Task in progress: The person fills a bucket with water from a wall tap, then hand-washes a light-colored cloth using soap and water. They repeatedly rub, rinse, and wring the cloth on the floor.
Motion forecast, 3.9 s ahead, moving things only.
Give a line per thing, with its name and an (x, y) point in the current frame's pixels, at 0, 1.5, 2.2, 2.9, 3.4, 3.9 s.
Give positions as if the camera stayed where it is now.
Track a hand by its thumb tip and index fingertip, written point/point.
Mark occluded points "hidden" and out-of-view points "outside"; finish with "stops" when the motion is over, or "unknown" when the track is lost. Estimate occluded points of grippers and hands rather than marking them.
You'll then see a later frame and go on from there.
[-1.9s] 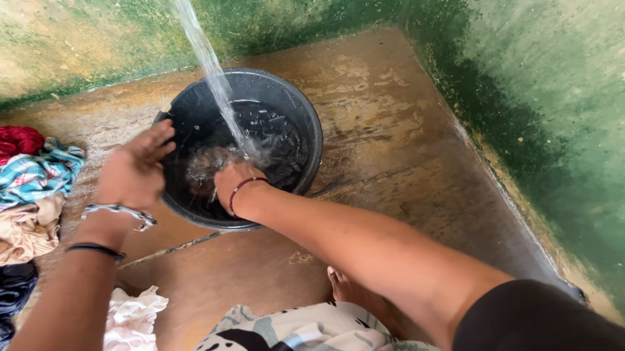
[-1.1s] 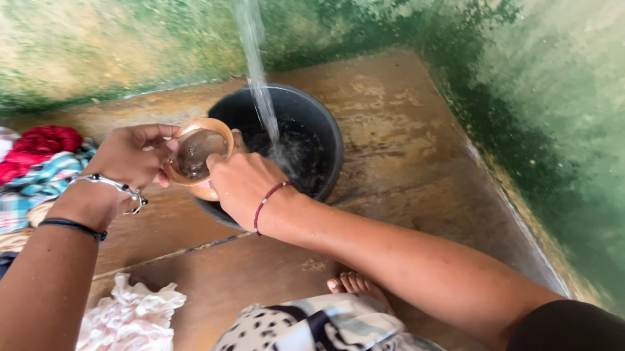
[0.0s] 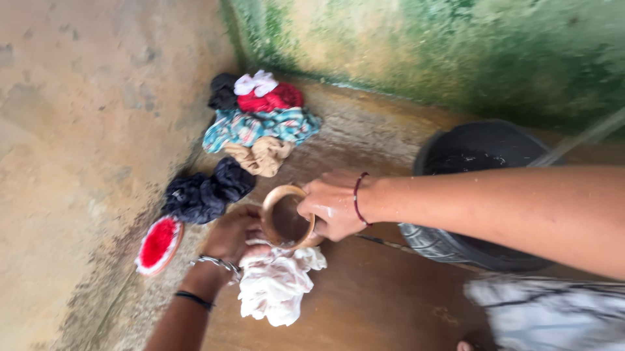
small copper pot: (291, 217) (180, 286) (173, 294) stops
white cloth: (276, 281) (276, 281) (257, 257) (274, 278) (257, 265) (257, 280)
left hand: (260, 219)/(267, 215) (179, 297)/(162, 279) (242, 260)/(213, 253) (253, 265)/(247, 268) (234, 244)/(242, 245) (221, 257)/(226, 263)
right hand: (320, 229)/(322, 218) (206, 296)/(203, 287) (256, 224)/(263, 207) (263, 260)/(272, 257) (248, 249)/(250, 251) (241, 261)/(245, 262)

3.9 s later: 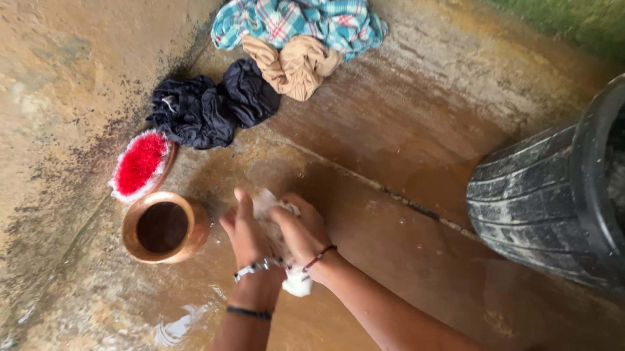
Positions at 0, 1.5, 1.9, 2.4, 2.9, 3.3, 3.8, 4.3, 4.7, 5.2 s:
small copper pot: (165, 228) (165, 228) (165, 228) (165, 228) (169, 232) (122, 252) (104, 232) (170, 195) (179, 181) (179, 181)
white cloth: (281, 239) (267, 240) (261, 223) (277, 231) (253, 215) (253, 215) (253, 215) (253, 215) (253, 215) (271, 213)
left hand: (241, 197)/(245, 205) (303, 256)/(298, 232) (271, 190)/(265, 196) (249, 228)/(244, 213) (153, 259)/(125, 245) (82, 286)/(91, 264) (85, 275)/(60, 270) (143, 213)/(137, 192) (148, 222)/(108, 207) (297, 270)/(228, 194)
right hand: (266, 211)/(271, 212) (248, 188)/(228, 202) (277, 169)/(266, 187) (273, 218)/(264, 171) (195, 243)/(171, 234) (101, 313)/(103, 298) (127, 256)/(127, 250) (180, 230)/(175, 215) (239, 205)/(210, 167) (306, 260)/(265, 188)

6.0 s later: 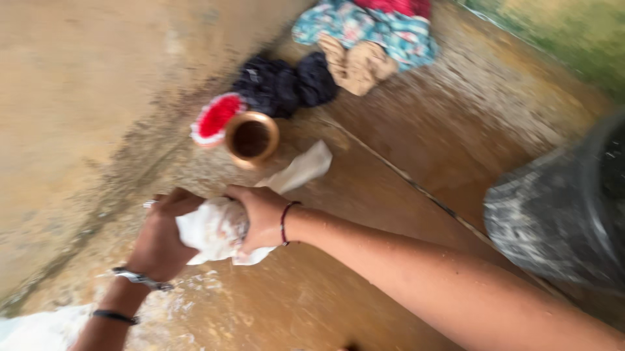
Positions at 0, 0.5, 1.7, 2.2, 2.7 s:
white cloth: (223, 226) (116, 191) (198, 141) stops
left hand: (213, 240)/(210, 208) (112, 207)/(90, 174) (315, 97)/(318, 61) (314, 98)/(324, 68) (307, 88)/(318, 64)
right hand: (242, 258)/(224, 202) (148, 214)/(106, 161) (345, 89)/(340, 75) (351, 107)/(329, 74) (340, 107)/(330, 60)

